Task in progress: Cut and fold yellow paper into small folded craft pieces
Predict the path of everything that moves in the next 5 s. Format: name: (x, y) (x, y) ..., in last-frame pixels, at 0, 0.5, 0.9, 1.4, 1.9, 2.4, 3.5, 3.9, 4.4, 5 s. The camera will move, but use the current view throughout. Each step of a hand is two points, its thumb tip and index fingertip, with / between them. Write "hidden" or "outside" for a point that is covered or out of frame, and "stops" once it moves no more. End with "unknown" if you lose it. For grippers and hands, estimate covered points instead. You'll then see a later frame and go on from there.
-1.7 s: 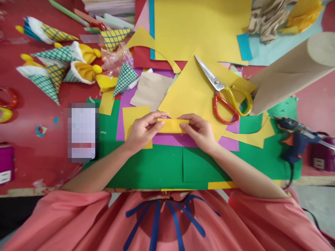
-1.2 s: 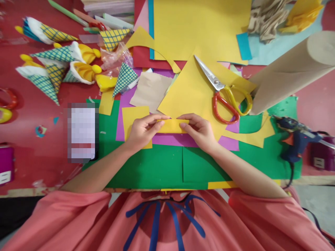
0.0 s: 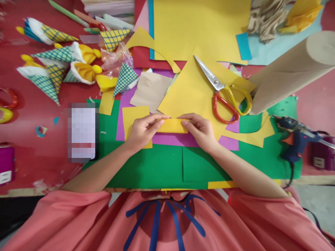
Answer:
small folded yellow paper: (173, 126) (169, 131) (172, 141) (173, 129) (173, 132) (172, 134) (171, 132) (173, 130) (172, 133) (170, 135)
left hand: (164, 122)/(167, 117) (163, 122)/(167, 119) (169, 133)/(173, 126) (170, 131)/(167, 132) (169, 131)/(161, 136) (170, 132)/(163, 137) (169, 131)/(161, 136) (169, 128)/(162, 134) (167, 126)/(160, 133) (163, 122)/(160, 130)
right hand: (182, 121)/(177, 120) (178, 130)/(178, 132) (174, 139)/(175, 141) (176, 129)/(182, 132) (177, 128)/(181, 132) (180, 124)/(181, 128) (175, 128)/(180, 133) (175, 128)/(182, 135) (175, 132)/(182, 137) (174, 134)/(183, 139)

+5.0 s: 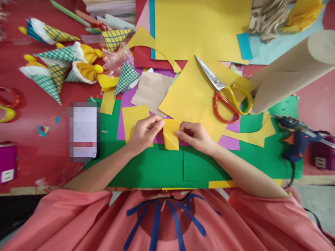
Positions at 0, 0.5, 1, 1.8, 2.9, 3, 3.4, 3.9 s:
small folded yellow paper: (171, 135) (171, 135) (173, 132) (175, 128) (178, 121) (180, 118) (180, 118) (178, 122)
left hand: (164, 121)/(161, 129) (164, 120)/(162, 128) (170, 129)/(158, 136) (170, 128)/(160, 136) (170, 127)/(163, 134) (170, 126)/(164, 134) (170, 128)/(164, 133) (167, 130)/(161, 136)
right hand: (175, 133)/(184, 139) (174, 134)/(183, 139) (177, 128)/(184, 138) (179, 125)/(184, 137) (184, 118)/(186, 128) (186, 116)/(187, 126) (185, 116)/(187, 126) (182, 121)/(186, 130)

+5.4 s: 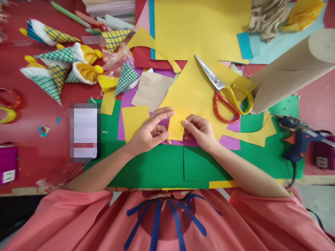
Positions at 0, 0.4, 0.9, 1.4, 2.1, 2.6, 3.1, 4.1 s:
small folded yellow paper: (177, 124) (177, 123) (177, 123) (176, 127) (179, 133) (175, 125) (174, 119) (174, 116)
left hand: (171, 134)/(176, 113) (171, 134)/(175, 112) (173, 137)/(174, 107) (169, 131)/(170, 110) (171, 135)/(172, 134) (165, 122)/(158, 104) (164, 123)/(169, 119) (167, 130)/(166, 122)
right hand: (182, 121)/(186, 129) (180, 125)/(185, 133) (180, 125)/(184, 132) (177, 128)/(185, 134) (186, 116)/(188, 127) (188, 119)/(183, 118) (189, 117)/(183, 118) (183, 129)/(181, 123)

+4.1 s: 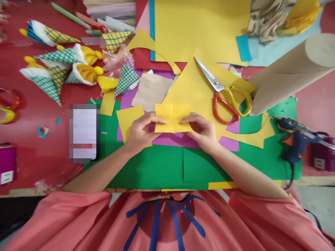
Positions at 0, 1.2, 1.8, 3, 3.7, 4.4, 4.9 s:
small folded yellow paper: (173, 118) (174, 132) (173, 133) (172, 133) (172, 132) (173, 136) (173, 138)
left hand: (166, 131)/(166, 123) (168, 133)/(173, 123) (168, 130)/(173, 124) (169, 131)/(172, 126) (169, 130)/(172, 126) (169, 131)/(171, 129) (171, 134)/(173, 131)
right hand: (182, 131)/(181, 124) (175, 130)/(175, 129) (175, 130)/(174, 130) (175, 131)/(175, 130) (176, 131)/(174, 131) (177, 131)/(175, 133) (176, 133)/(174, 135)

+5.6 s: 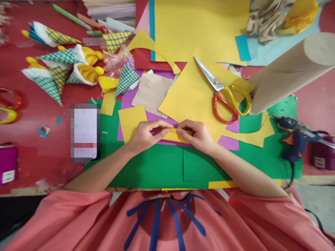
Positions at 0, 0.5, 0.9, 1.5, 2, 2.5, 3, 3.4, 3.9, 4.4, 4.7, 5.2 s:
small folded yellow paper: (174, 135) (173, 132) (174, 126) (174, 128) (173, 130) (172, 132) (171, 133) (175, 127) (176, 126) (175, 125) (175, 123) (177, 121)
left hand: (169, 130)/(172, 127) (170, 131)/(169, 114) (170, 131)/(169, 111) (168, 128)/(167, 112) (167, 126)/(165, 112) (166, 123)/(163, 110) (163, 121)/(162, 112) (169, 128)/(164, 131) (170, 129)/(163, 133) (171, 130)/(162, 135) (170, 129)/(160, 135) (170, 128)/(163, 135)
right hand: (178, 130)/(177, 133) (178, 131)/(178, 134) (179, 126)/(182, 130) (178, 129)/(184, 133) (177, 131)/(183, 135) (177, 132)/(182, 136) (176, 134)/(182, 136) (178, 128)/(184, 132) (179, 126)/(185, 131) (180, 124)/(184, 131) (177, 126)/(183, 135) (178, 125)/(184, 134)

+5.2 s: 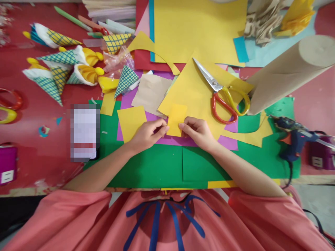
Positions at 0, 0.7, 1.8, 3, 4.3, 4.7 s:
small folded yellow paper: (176, 121) (178, 119) (173, 128) (178, 120) (173, 120) (173, 119)
left hand: (169, 128)/(162, 135) (169, 128)/(163, 134) (166, 125)/(159, 135) (168, 128)/(164, 131) (167, 126)/(160, 104) (165, 119)/(166, 113)
right hand: (177, 125)/(183, 134) (178, 123)/(185, 132) (175, 131)/(183, 140) (180, 123)/(185, 130) (183, 118)/(189, 128) (183, 117)/(189, 127)

